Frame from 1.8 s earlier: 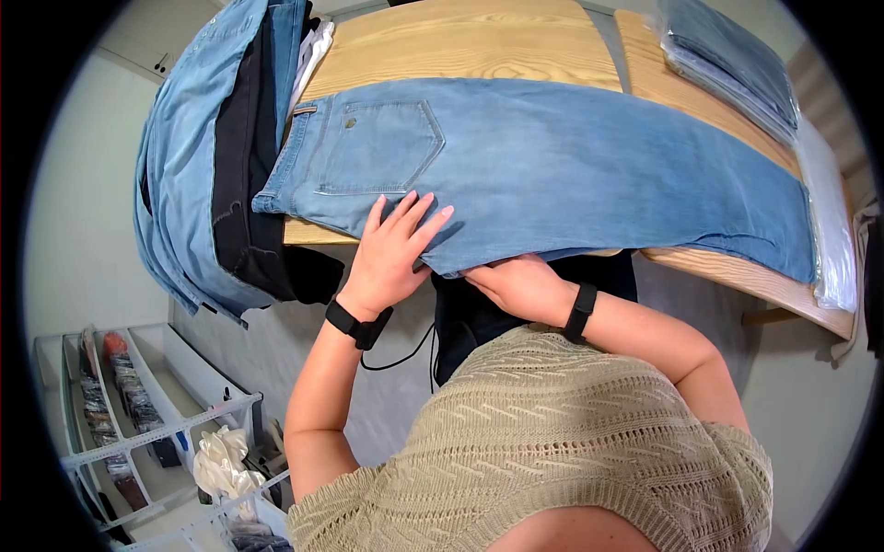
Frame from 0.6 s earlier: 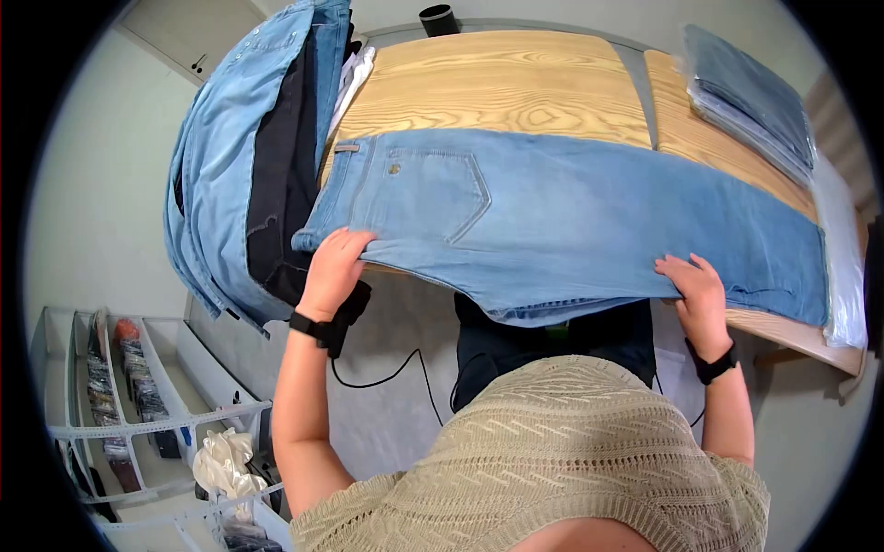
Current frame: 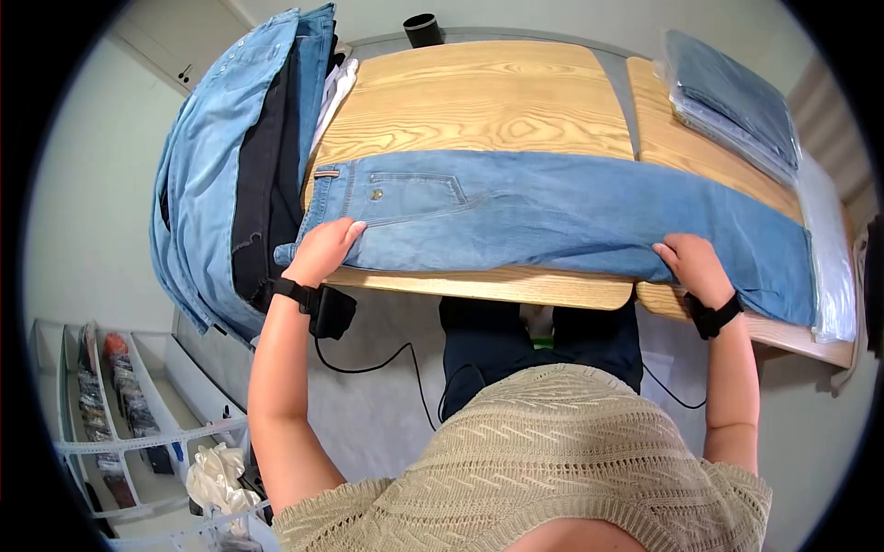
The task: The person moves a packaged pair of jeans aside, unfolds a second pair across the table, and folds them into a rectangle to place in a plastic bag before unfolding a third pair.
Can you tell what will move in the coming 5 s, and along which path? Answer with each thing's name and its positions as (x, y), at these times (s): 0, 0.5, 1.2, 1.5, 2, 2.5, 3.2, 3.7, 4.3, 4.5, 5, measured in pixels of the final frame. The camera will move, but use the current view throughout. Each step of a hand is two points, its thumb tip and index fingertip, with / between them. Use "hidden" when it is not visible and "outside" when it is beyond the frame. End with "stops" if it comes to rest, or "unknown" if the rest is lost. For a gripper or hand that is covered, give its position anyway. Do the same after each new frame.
light blue jeans: (573, 214) (562, 219) (562, 227) (557, 241) (570, 250) (596, 222) (583, 227) (578, 227) (578, 204) stops
left hand: (362, 222)/(349, 234) (351, 218)/(339, 233) (334, 250)/(328, 251) (297, 287)/(285, 292) (310, 264)/(319, 266) (334, 226)/(342, 222) (305, 236)/(304, 235) (340, 270)/(360, 246) (339, 221)/(349, 213) (346, 216)/(350, 216) (435, 237)/(427, 224)
right hand: (659, 243)/(670, 249) (553, 206)/(573, 221) (477, 260)/(484, 248) (487, 358)/(482, 353) (682, 288)/(691, 250) (720, 262)/(725, 230) (527, 312)/(517, 271) (551, 314)/(520, 278) (557, 219)/(570, 226) stops

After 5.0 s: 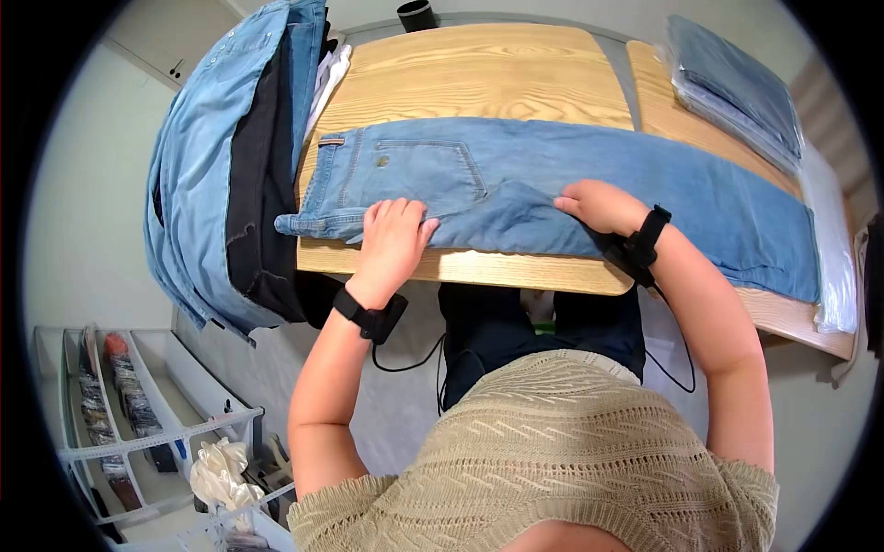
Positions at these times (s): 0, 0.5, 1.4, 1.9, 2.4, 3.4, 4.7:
light blue jeans: (583, 186) (586, 184) (623, 190) (627, 204) (658, 214) (606, 214) (647, 212)
left hand: (433, 222)/(425, 209) (481, 231)/(499, 201) (526, 242)/(527, 200) (508, 244)/(508, 203) (466, 248)/(472, 210) (448, 215)/(434, 187) (451, 184)/(429, 180)
right hand: (555, 199)/(569, 208) (556, 190)/(570, 198) (818, 278)/(814, 286) (840, 276)/(840, 284) (812, 334)/(827, 306) (804, 299)/(802, 293) (805, 306)/(804, 310)

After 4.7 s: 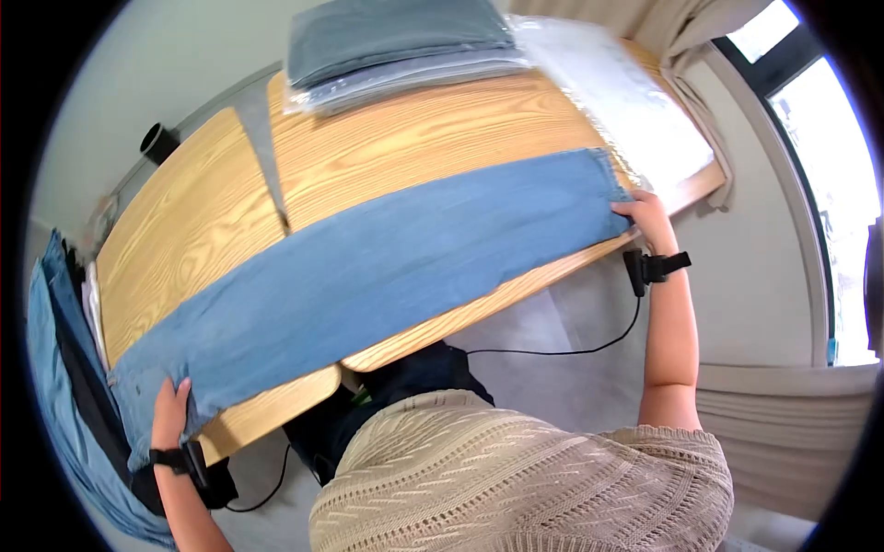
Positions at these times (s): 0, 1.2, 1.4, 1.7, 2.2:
light blue jeans: (297, 304) (283, 310) (275, 318) stops
left hand: (184, 376)/(175, 378) (185, 379)/(166, 377) (191, 388)/(178, 382) (191, 398)/(176, 388) (198, 396)/(179, 364)
right hand: (614, 201)/(618, 203) (607, 193)/(608, 194) (617, 175)/(616, 168) (620, 178)/(617, 180) (616, 191)/(621, 167)

